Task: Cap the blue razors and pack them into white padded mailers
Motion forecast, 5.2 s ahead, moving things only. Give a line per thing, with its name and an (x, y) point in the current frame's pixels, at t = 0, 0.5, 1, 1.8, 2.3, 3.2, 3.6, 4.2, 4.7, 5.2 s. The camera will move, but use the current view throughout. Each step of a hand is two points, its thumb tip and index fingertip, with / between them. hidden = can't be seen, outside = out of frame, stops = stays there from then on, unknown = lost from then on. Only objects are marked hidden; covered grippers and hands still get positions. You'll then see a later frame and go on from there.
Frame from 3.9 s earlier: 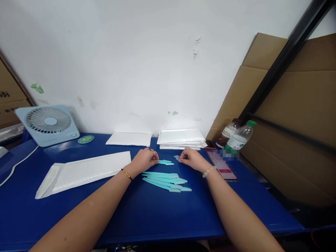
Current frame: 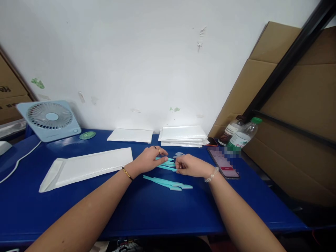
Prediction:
blue razor: (163, 183) (163, 183) (163, 183) (163, 183) (163, 183) (166, 165) (163, 150) (164, 151) (168, 172) (165, 179)
blue razor: (173, 184) (173, 184) (166, 174) (164, 163) hidden hidden hidden hidden hidden hidden
blue razor: hidden hidden (160, 182) (160, 177) (169, 164) hidden hidden hidden hidden hidden
left hand: (167, 160)/(167, 158) (161, 164)/(163, 155) (168, 168)/(168, 165) (164, 161)/(165, 159) (162, 164)/(161, 166) (165, 162)/(160, 167) (162, 150)/(161, 157) (164, 153)/(162, 158) (169, 172)/(168, 174) (160, 161)/(157, 164)
right hand: (179, 172)/(179, 171) (184, 168)/(185, 165) (183, 176)/(183, 175) (176, 179)/(175, 179) (178, 166)/(179, 166) (176, 162)/(177, 163) (182, 146)/(182, 149) (177, 147)/(178, 151) (185, 164)/(188, 163) (187, 165)/(186, 166)

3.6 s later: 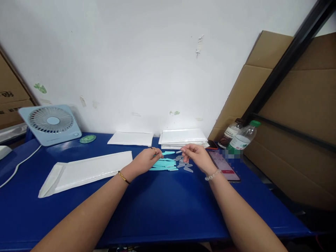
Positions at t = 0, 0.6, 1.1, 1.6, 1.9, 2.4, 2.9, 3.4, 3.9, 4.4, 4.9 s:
blue razor: (164, 153) (165, 155) (170, 176) (166, 183) stops
blue razor: hidden hidden hidden hidden (164, 160) (167, 163) (166, 179) stops
blue razor: hidden hidden hidden hidden hidden hidden hidden (165, 167) (167, 169) (164, 175) (164, 175)
left hand: (163, 154)/(162, 160) (165, 156)/(163, 162) (170, 176)/(169, 178) (161, 164)/(158, 168) (162, 162)/(158, 166) (163, 164)/(161, 168) (165, 174)/(164, 173) (158, 165)/(158, 169) (161, 167)/(160, 171) (158, 166)/(158, 165) (157, 162)/(155, 166)
right hand: (183, 149)/(183, 152) (178, 151)/(179, 155) (186, 167)/(189, 167) (187, 168)/(187, 169) (184, 165)/(182, 166) (182, 166)/(179, 166) (184, 171)/(180, 172) (184, 167)/(183, 168) (181, 171)/(179, 173) (189, 164)/(187, 163) (184, 164)/(184, 164)

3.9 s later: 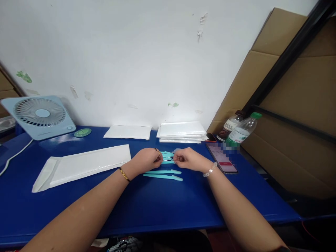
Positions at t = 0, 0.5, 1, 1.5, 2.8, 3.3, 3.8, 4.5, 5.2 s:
blue razor: (165, 162) (162, 168) (162, 168) (162, 168) (162, 168) (162, 168) (162, 168) (162, 168) hidden
blue razor: hidden hidden (163, 157) (163, 157) (166, 167) (166, 167) (166, 167) hidden hidden
blue razor: hidden hidden hidden hidden hidden (162, 155) (163, 155) (165, 165) (161, 166)
left hand: (159, 161)/(158, 164) (156, 159)/(156, 158) (155, 156)/(153, 159) (155, 156)/(155, 159) (160, 158)/(160, 155) (156, 153)/(154, 157) (155, 154)/(155, 157) (163, 161)/(159, 164) (158, 158)/(156, 160)
right hand: (180, 164)/(177, 166) (187, 157)/(186, 156) (182, 157)/(182, 157) (181, 155)/(181, 157) (190, 158)/(185, 157) (184, 160)/(182, 158) (182, 154)/(177, 154) (181, 156)/(176, 158) (180, 157)/(179, 158)

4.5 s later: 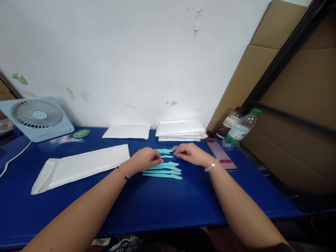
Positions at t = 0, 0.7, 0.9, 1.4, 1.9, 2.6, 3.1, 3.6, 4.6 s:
blue razor: hidden hidden hidden hidden (159, 149) (161, 145) (163, 160) stops
left hand: (162, 160)/(158, 163) (157, 157)/(156, 159) (158, 157)/(157, 159) (157, 153)/(157, 150) (154, 148)/(154, 152) (156, 146)/(155, 149) (161, 157)/(159, 158) (155, 150)/(153, 154) (160, 151)/(158, 154)
right hand: (180, 154)/(175, 157) (179, 155)/(178, 157) (177, 156)/(175, 158) (183, 150)/(180, 149) (183, 150)/(181, 152) (178, 141)/(177, 143) (175, 149)/(175, 151) (177, 148)/(177, 149) (171, 148)/(172, 151)

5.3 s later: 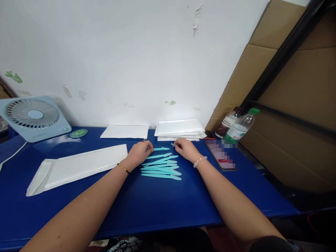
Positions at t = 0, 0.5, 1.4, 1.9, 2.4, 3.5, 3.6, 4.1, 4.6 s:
white padded mailer: (78, 167) (78, 167) (78, 167) (78, 167) (122, 169) (127, 163) (127, 162) (134, 165) (133, 164)
bunch of blue razors: hidden hidden (162, 163) (160, 154) (171, 145) (172, 160) (172, 159) (173, 161) (169, 162)
left hand: (153, 149)/(151, 150) (155, 147)/(153, 148) (161, 168)/(159, 165) (139, 153)/(138, 140) (110, 157)/(100, 147) (143, 169)/(149, 150) (144, 168)/(151, 150) (151, 180)/(157, 151) (153, 175)/(159, 151)
right hand: (177, 145)/(176, 147) (174, 145)/(172, 146) (169, 167)/(166, 163) (169, 161)/(166, 158) (171, 154)/(168, 149) (182, 166)/(179, 164) (181, 167)/(179, 165) (176, 172)/(175, 169) (172, 171)/(166, 157)

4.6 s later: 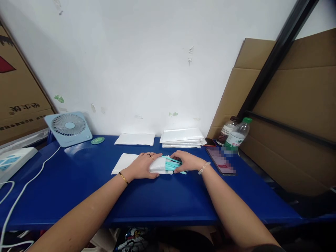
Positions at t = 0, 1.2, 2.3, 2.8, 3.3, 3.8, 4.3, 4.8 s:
white padded mailer: (142, 165) (142, 167) (151, 165) (154, 162) (171, 140) (165, 158) (168, 168) (132, 104)
bunch of blue razors: (172, 165) (172, 171) (178, 159) (177, 143) hidden hidden hidden hidden
left hand: (158, 176)/(163, 155) (160, 181)/(166, 157) (174, 149)/(171, 152) (170, 132)/(169, 136) (163, 110)/(161, 114) (162, 131)/(164, 124) (165, 139)/(165, 137) (132, 109)/(130, 106)
right hand: (175, 173)/(170, 160) (174, 178)/(171, 169) (181, 154)/(180, 156) (184, 146)/(184, 147) (198, 109)/(196, 111) (179, 139)/(176, 129) (176, 142)/(173, 142) (189, 140)/(189, 131)

